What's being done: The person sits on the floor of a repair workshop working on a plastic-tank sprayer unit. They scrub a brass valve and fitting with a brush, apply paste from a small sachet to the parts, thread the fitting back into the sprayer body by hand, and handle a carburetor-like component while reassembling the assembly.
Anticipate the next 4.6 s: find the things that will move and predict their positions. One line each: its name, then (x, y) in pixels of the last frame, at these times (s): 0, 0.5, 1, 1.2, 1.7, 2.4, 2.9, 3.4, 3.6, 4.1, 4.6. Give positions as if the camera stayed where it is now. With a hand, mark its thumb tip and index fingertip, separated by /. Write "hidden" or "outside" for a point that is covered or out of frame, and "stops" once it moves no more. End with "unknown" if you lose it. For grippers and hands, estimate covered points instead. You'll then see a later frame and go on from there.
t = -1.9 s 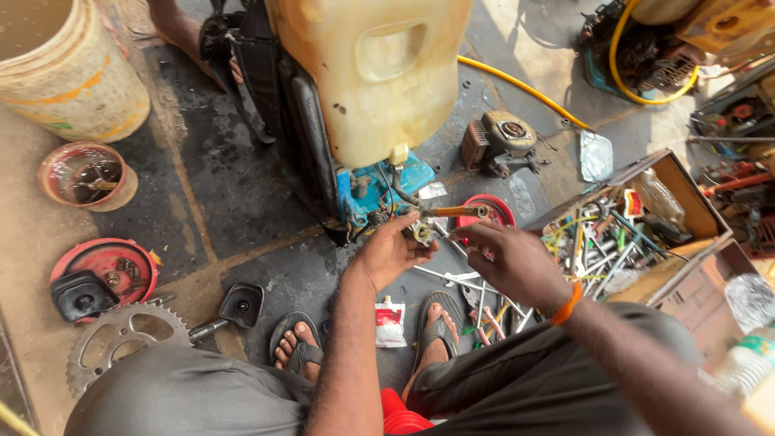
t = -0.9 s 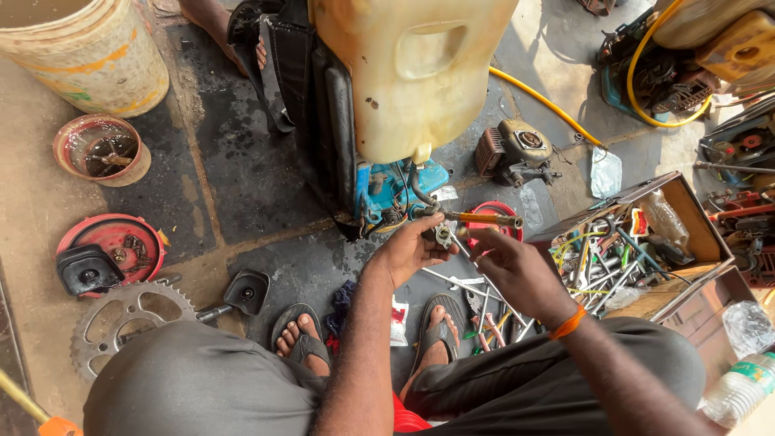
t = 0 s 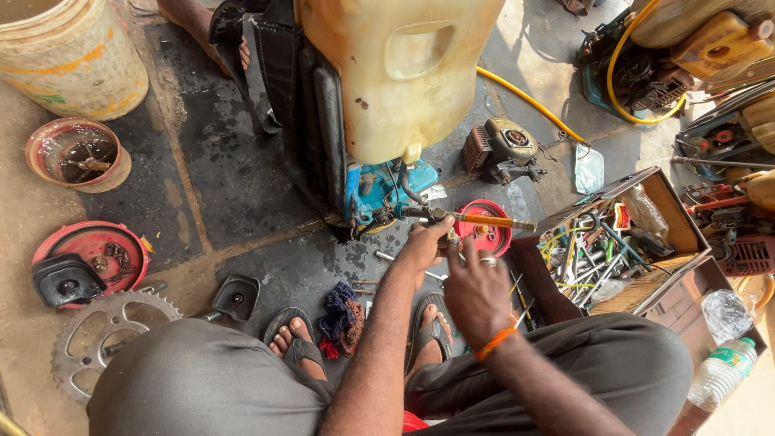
metal pump valve assembly with orange hose and blue cap: (443, 228) (441, 225) (445, 224) (440, 218) (449, 227) (453, 224) (440, 216) (438, 212) (435, 216) (437, 210) (444, 220)
blue and red rag: (340, 320) (340, 320) (340, 320) (340, 320) (340, 320) (361, 302) (454, 252) (448, 253) (449, 254) (444, 252) (453, 257)
left hand: (455, 213)/(460, 225) (448, 208)/(453, 222) (446, 209)/(453, 222) (447, 207)/(455, 220) (463, 194)/(481, 204) (459, 197)/(474, 215) (451, 209)/(440, 222) (447, 206)/(446, 223) (452, 204)/(440, 217) (441, 199)/(452, 218) (438, 200)/(450, 213)
right hand: (462, 283)/(460, 268) (462, 274)/(456, 230) (462, 264)/(462, 229) (455, 278)/(457, 228) (474, 278)/(471, 271) (417, 310)/(418, 306) (438, 290)/(443, 282) (472, 305)/(466, 259) (458, 293)/(459, 284) (460, 292)/(447, 272) (476, 279)/(472, 265)

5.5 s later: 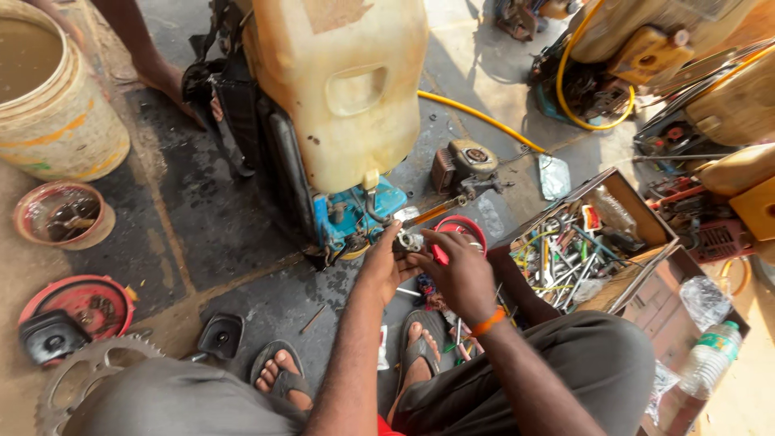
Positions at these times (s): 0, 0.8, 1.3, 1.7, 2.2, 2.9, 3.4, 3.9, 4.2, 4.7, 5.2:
metal pump valve assembly with orange hose and blue cap: (409, 240) (394, 237) (381, 237) (369, 233) (349, 229) (349, 241) (348, 250) (355, 250) (355, 251) (364, 250) (383, 244)
left hand: (396, 224)/(410, 236) (387, 226)/(398, 235) (377, 238)/(380, 243) (371, 234)/(378, 241) (340, 224)/(356, 235) (307, 247)/(344, 249) (316, 264)/(349, 257) (325, 276)/(364, 273) (335, 280)/(367, 293) (354, 310)/(331, 295) (318, 284)/(323, 241)
right hand: (416, 260)/(426, 234) (389, 253)/(401, 236) (379, 252)/(394, 237) (375, 251)/(386, 231) (360, 257)/(362, 229) (424, 245)/(407, 244) (361, 240)/(330, 254) (352, 253)/(330, 264) (347, 261)/(332, 264) (355, 277)/(339, 266) (375, 273)/(363, 268)

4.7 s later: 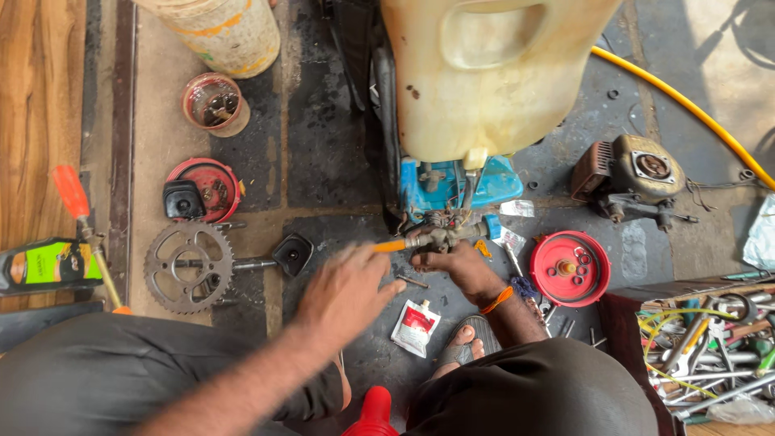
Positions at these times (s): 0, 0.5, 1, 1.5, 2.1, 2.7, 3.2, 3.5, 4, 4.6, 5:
metal pump valve assembly with orange hose and blue cap: (443, 233) (470, 233) (512, 221) (508, 224) (538, 204) (533, 205) (500, 204) (494, 215) (485, 215) (480, 215) (474, 220)
cream plastic-tank sprayer with blue base: (475, 70) (475, 70) (497, 64) (496, 38) (476, 18) (486, 27) outside stops
left hand: (401, 293)/(385, 267) (384, 248)/(407, 204) (438, 219)/(444, 202) (419, 226)/(425, 213) (459, 219)/(458, 215) (470, 207)/(466, 204) (457, 233)/(450, 207) (456, 239)/(452, 218) (454, 218)/(453, 220) (448, 220)/(450, 213) (455, 223)/(458, 222)
right hand: (421, 257)/(412, 238) (446, 261)/(438, 250) (488, 243)/(485, 211) (489, 250)/(483, 234) (510, 233)/(509, 199) (517, 221)/(523, 187) (474, 213)/(487, 194) (481, 218)/(474, 202) (465, 221)/(468, 198) (468, 243)/(460, 207) (464, 236)/(463, 202)

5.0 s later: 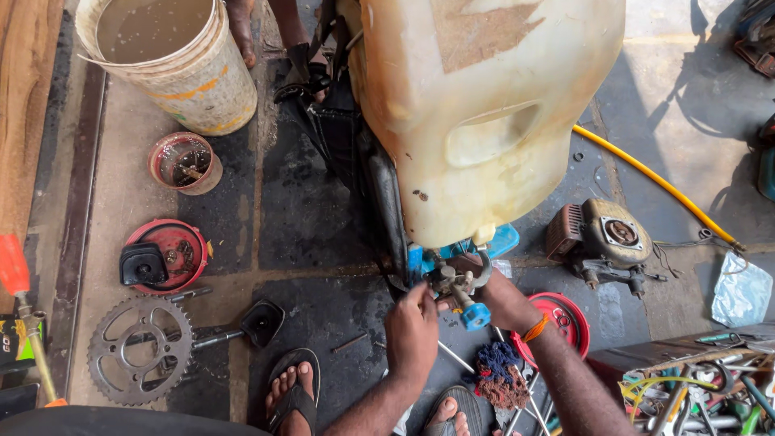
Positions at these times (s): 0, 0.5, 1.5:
left hand: (433, 292)/(437, 290) (453, 305)/(442, 305) (492, 311)/(464, 313)

